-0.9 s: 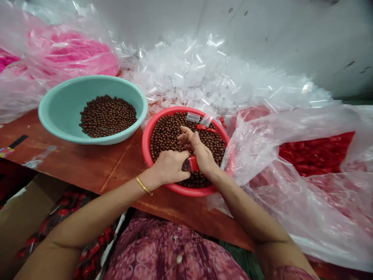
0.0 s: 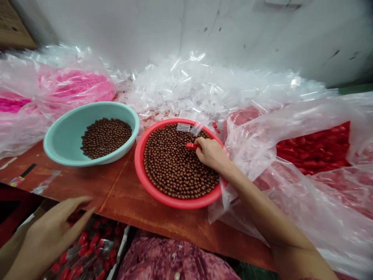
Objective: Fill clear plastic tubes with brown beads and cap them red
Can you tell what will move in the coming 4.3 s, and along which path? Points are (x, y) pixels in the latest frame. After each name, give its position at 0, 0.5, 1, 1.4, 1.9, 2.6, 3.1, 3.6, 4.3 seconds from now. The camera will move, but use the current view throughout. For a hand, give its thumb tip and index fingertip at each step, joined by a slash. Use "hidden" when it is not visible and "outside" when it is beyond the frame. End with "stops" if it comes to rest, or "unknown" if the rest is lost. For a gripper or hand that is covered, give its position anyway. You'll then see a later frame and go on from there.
clear plastic tube: (184, 128) (186, 127) (189, 144) (191, 160) (182, 161) (180, 163) (172, 161) (175, 164) (176, 166)
red plastic cap: (191, 145) (202, 141) (205, 139) (207, 138) (204, 140) (192, 153) (191, 162) (192, 147) (183, 157)
left hand: (100, 199)/(102, 195) (183, 123)/(185, 132) (167, 141)/(167, 145) (188, 165)/(194, 163) (190, 166)/(185, 161) (184, 170)/(184, 161) (178, 171)/(177, 159) (180, 173)/(181, 165) (184, 175)/(181, 168)
right hand: (199, 147)/(195, 146) (204, 145)/(202, 143) (206, 144)/(204, 141) (207, 145)/(206, 141) (203, 147)/(202, 142) (195, 155)/(189, 153) (193, 164)/(192, 162) (186, 156)/(186, 156) (187, 160)/(178, 155)

